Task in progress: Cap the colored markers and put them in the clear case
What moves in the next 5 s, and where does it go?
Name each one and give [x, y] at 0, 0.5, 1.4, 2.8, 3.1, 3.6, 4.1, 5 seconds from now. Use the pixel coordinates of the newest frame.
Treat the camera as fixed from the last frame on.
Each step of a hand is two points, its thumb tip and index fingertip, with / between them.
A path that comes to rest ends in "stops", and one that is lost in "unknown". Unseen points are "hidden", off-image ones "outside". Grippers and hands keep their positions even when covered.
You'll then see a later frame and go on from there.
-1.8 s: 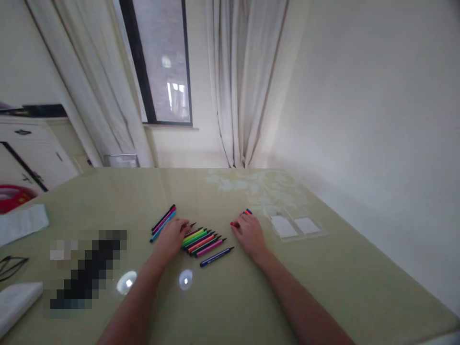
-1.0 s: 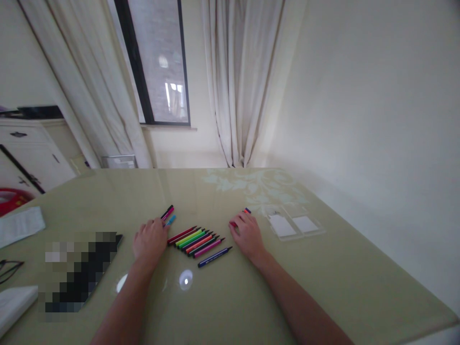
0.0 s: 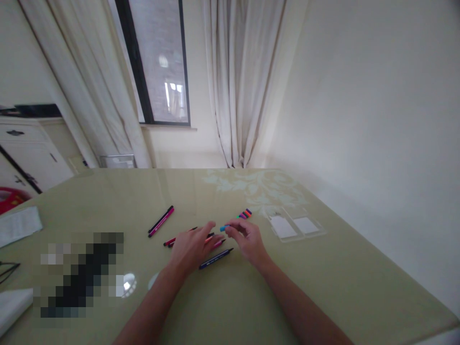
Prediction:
light blue marker: [170, 222] [171, 221] [179, 232] stops
magenta marker: [162, 223] [162, 223] [166, 221] [185, 219] [170, 224] [171, 233] stops
black marker: [161, 219] [161, 219] [161, 219] [161, 219] [161, 219] [163, 218] [212, 221] [167, 225]
light blue marker cap: [224, 228] [233, 222] [231, 225] [236, 223] stops
magenta marker cap: [171, 212] [171, 212] [170, 212] [238, 217] [230, 224] stops
black marker cap: hidden hidden hidden [171, 211] [171, 211] [171, 210] [221, 217] [247, 223]
left hand: [218, 236]/[214, 227] [170, 228]/[175, 209] [162, 223]/[159, 222] [195, 218]/[188, 222] [172, 223]/[173, 223] [162, 219]/[160, 215] [199, 222]/[204, 220] [170, 225]/[167, 232]
right hand: [226, 227]/[225, 227] [235, 224]/[234, 224] [232, 225]/[230, 224] [237, 218]/[234, 218] [230, 226]/[230, 228] [234, 223]/[233, 224] [227, 223]/[227, 214] [236, 218]/[234, 221]

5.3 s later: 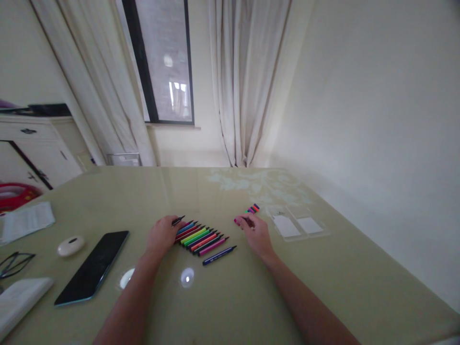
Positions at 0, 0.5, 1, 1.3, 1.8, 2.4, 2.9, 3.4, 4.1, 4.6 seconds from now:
dark blue marker: [219, 255] [219, 255] [219, 255] [219, 255] [219, 255] [214, 243] [212, 239] [219, 241] [217, 227] [216, 227]
black marker cap: [249, 221] [243, 221] [239, 219] [235, 223] stops
left hand: [183, 220]/[181, 224] [180, 220]/[172, 221] [178, 216]/[175, 221] [176, 215]/[178, 220] [216, 233]/[210, 213] [217, 245]/[212, 216] [209, 242]/[208, 227] [215, 243]/[212, 243] [220, 230]/[219, 228] [219, 230]/[218, 227]
right hand: [238, 218]/[236, 221] [238, 221]/[236, 221] [236, 225]/[229, 224] [237, 226]/[232, 223] [242, 216]/[241, 213] [266, 210]/[268, 206] [262, 208]/[258, 205] [260, 202]/[256, 201] [248, 219]/[246, 215] [245, 223]/[242, 217]

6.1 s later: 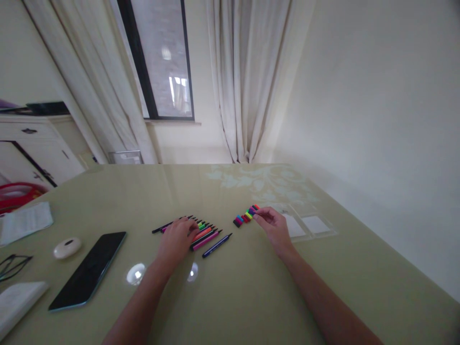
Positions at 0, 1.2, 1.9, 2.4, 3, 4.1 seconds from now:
dark blue marker: [217, 245] [217, 245] [217, 245] [217, 245] hidden [216, 235]
dark purple marker: hidden [217, 228] [218, 228] [220, 229] [227, 232] [236, 263]
dark purple marker cap: [258, 213] [243, 220] [247, 220] [249, 221] [242, 228] [252, 255]
left hand: [196, 229]/[197, 231] [220, 231]/[218, 227] [220, 230]/[219, 228] [223, 233]/[221, 230] [226, 235]/[229, 233] [211, 237]/[207, 237]
right hand: [254, 214]/[256, 214] [247, 225]/[246, 219] [248, 224]/[251, 217] [248, 225]/[247, 219] [242, 233]/[239, 226] [252, 224]/[250, 223]

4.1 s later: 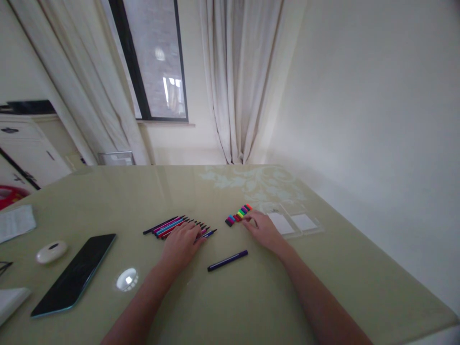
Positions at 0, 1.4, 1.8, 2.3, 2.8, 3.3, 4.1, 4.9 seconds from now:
dark blue marker: [208, 235] [214, 229] [217, 232] [228, 245] [228, 253] stops
pink marker: [207, 241] [207, 241] [207, 241] [207, 241] [204, 234] [205, 227] [209, 227] [220, 230]
dark blue marker cap: [248, 218] [235, 225] [233, 228] [241, 235] [243, 247] stops
pink marker cap: hidden hidden [247, 208] [247, 208] [247, 208] [247, 210] [241, 221] [234, 227]
left hand: [203, 237]/[200, 237] [216, 231]/[215, 229] [218, 233]/[217, 233] [194, 226]/[192, 229] [202, 234]/[197, 240] [207, 227]/[204, 229] [212, 229]/[211, 227] [218, 234]/[218, 230]
right hand: [244, 223]/[242, 222] [234, 228]/[232, 223] [232, 229]/[231, 227] [240, 236]/[240, 235] [247, 218]/[244, 219] [248, 216]/[246, 212] [237, 221]/[236, 219] [234, 229]/[230, 225]

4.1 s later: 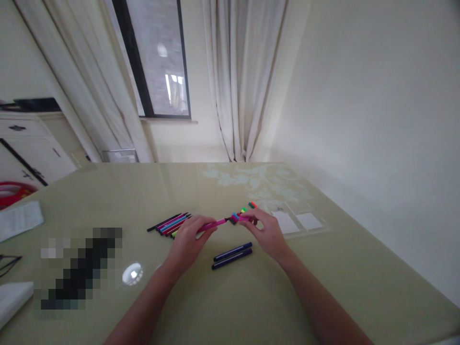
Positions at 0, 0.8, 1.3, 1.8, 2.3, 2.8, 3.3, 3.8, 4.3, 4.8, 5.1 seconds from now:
pink marker: [213, 225] [224, 229] [221, 237] [226, 250] stops
dark green marker: hidden hidden hidden hidden hidden [204, 232] [212, 227] [217, 228] [223, 230] [226, 231] [228, 243]
pink marker cap: [245, 219] [239, 225] [237, 230] [240, 244] stops
dark green marker cap: hidden [251, 206] [251, 206] [251, 206] [251, 206] [254, 214] [243, 218] [238, 222] [238, 227] [240, 225] [241, 236]
left hand: [215, 227]/[215, 225] [221, 232]/[222, 229] [207, 218]/[210, 219] [199, 227]/[196, 231] [198, 231]/[197, 234] [200, 234]/[200, 234] [217, 229]/[216, 223] [219, 232]/[219, 228] [222, 232]/[223, 230] [192, 212]/[193, 213] [193, 228]/[193, 232]
right hand: [241, 220]/[240, 217] [238, 228]/[234, 224] [236, 230]/[234, 228] [240, 241]/[240, 242] [257, 214]/[253, 205] [255, 214]/[254, 212] [241, 222]/[238, 215] [237, 225]/[234, 219] [235, 230]/[232, 226] [240, 227]/[237, 224] [244, 236]/[241, 235]

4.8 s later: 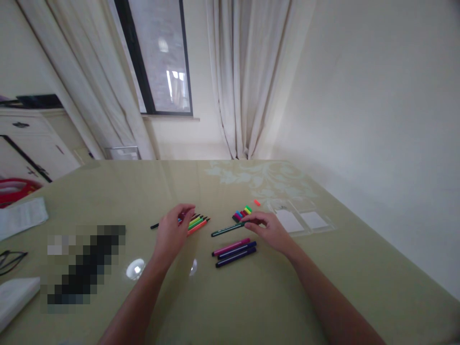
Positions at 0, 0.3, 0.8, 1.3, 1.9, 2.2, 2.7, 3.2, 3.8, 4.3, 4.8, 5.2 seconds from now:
dark green marker: [229, 229] [231, 241] stops
orange marker: [198, 227] [198, 227] [202, 227] [210, 218] [215, 224] [215, 225] [227, 227] [229, 230] [232, 241] stops
bright green marker: [195, 223] [195, 223] [195, 223] [195, 223] [195, 223] [195, 223] [195, 223] [195, 223] [200, 224] [210, 220] [214, 224] [216, 226]
dark green marker cap: [244, 223] [244, 234] [247, 238] stops
orange marker cap: [257, 202] [257, 202] [257, 202] [257, 211] [246, 216] [243, 218] [241, 225] [244, 224] [246, 236] stops
bright green marker cap: [249, 209] [249, 209] [249, 209] [249, 209] [249, 209] [249, 209] [249, 209] [249, 209] [249, 209] [256, 211] [244, 217] [242, 219]
left hand: [195, 210]/[196, 210] [196, 225]/[196, 229] [197, 228]/[196, 231] [209, 220]/[207, 222] [219, 225]/[217, 223] [220, 226]/[219, 224] [224, 229]/[224, 227] [192, 209]/[194, 211] [193, 227]/[193, 227] [210, 221]/[208, 219] [216, 226]/[215, 223] [219, 227]/[218, 224]
right hand: [243, 225]/[240, 222] [247, 234]/[244, 233] [260, 213]/[256, 206] [257, 211]/[258, 213] [247, 218]/[242, 213] [244, 220]/[239, 215] [242, 224]/[236, 223] [245, 224]/[240, 223] [253, 215]/[246, 209] [259, 215]/[256, 213] [245, 219]/[242, 215] [244, 220]/[240, 216]

